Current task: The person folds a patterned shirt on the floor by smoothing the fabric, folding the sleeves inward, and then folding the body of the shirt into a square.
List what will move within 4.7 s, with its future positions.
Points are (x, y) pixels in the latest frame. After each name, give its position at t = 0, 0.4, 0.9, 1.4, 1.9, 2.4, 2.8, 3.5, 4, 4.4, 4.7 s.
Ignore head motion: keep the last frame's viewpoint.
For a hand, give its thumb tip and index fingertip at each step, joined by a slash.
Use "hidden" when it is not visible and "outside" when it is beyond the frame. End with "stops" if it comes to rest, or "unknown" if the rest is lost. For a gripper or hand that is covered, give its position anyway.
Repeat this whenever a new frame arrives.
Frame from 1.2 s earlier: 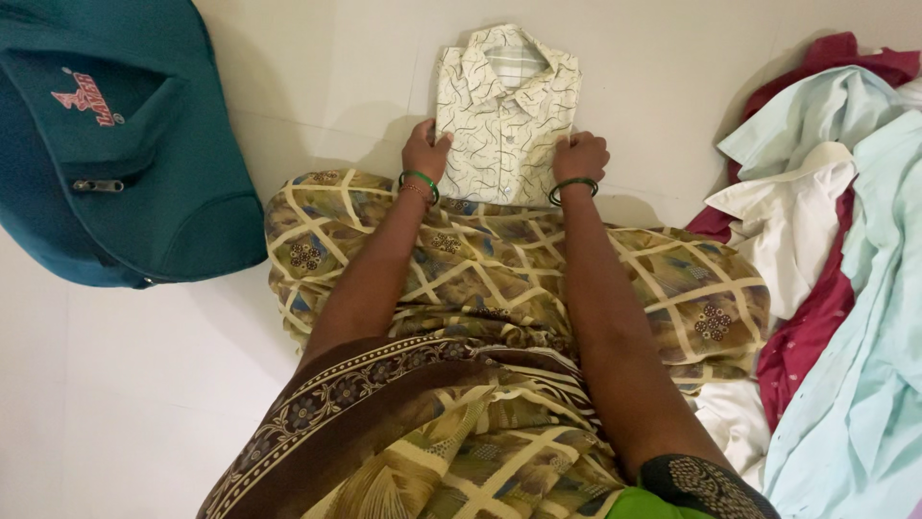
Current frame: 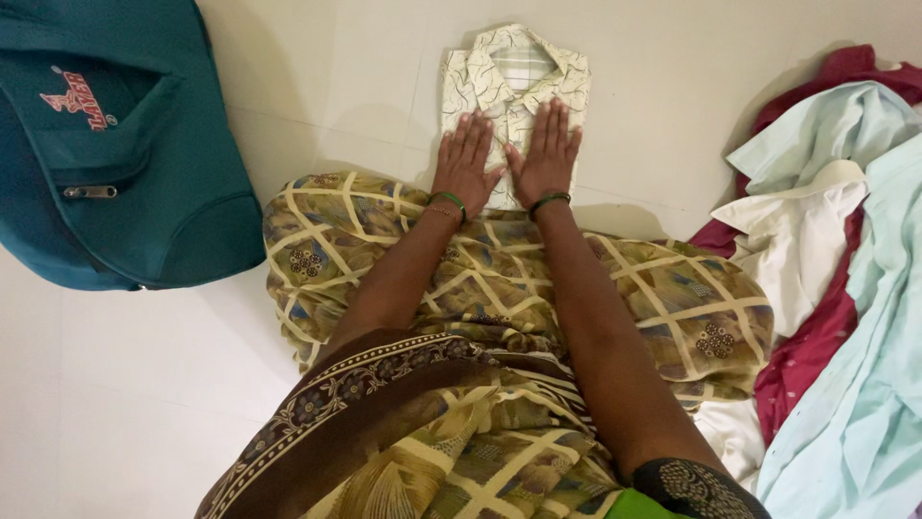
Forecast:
left hand: (504, 166)/(491, 121) (500, 162)/(478, 116) (480, 126)/(469, 85) (452, 61)/(448, 53) (453, 56)/(450, 54) (467, 114)/(470, 77) (480, 123)/(469, 79) (517, 179)/(520, 138) (520, 196)/(532, 160) (506, 185)/(506, 141) (492, 178)/(475, 134)
right hand: (509, 143)/(547, 105) (525, 142)/(568, 110) (522, 140)/(563, 106) (520, 141)/(561, 107) (520, 143)/(561, 108) (520, 140)/(561, 105) (520, 139)/(560, 103) (545, 114)/(570, 83) (541, 108)/(573, 74) (540, 144)/(574, 110) (542, 148)/(577, 115)

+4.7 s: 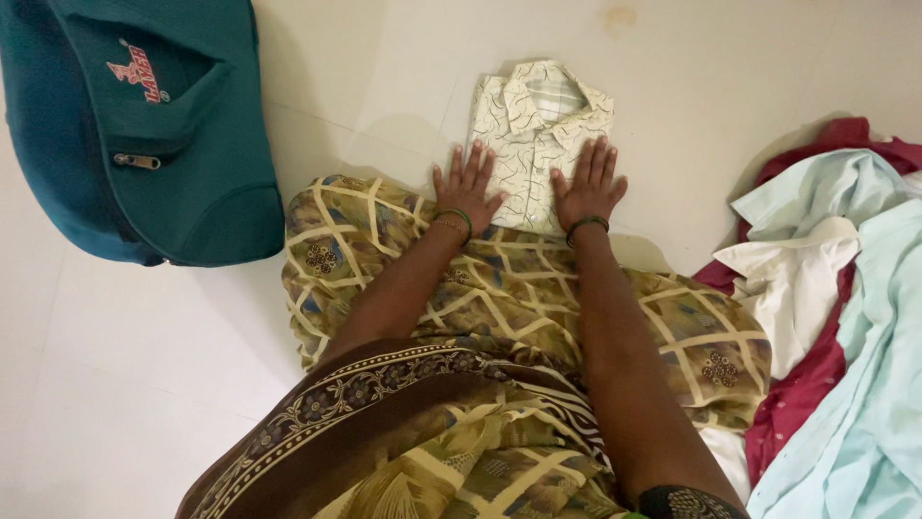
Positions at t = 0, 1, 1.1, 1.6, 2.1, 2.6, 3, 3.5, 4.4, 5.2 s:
left hand: (506, 194)/(493, 150) (502, 193)/(486, 149) (500, 191)/(481, 147) (489, 165)/(464, 128) (503, 173)/(489, 129) (478, 144)/(450, 114) (472, 148)/(454, 137) (487, 148)/(470, 138) (544, 169)/(542, 167) (530, 164)/(507, 177)
right hand: (555, 169)/(591, 141) (541, 188)/(580, 159) (544, 185)/(585, 161) (588, 163)/(629, 155) (538, 172)/(574, 143) (584, 157)/(615, 139) (580, 159)/(598, 162) (580, 161)/(594, 165) (543, 166)/(558, 138) (522, 219)/(519, 179)

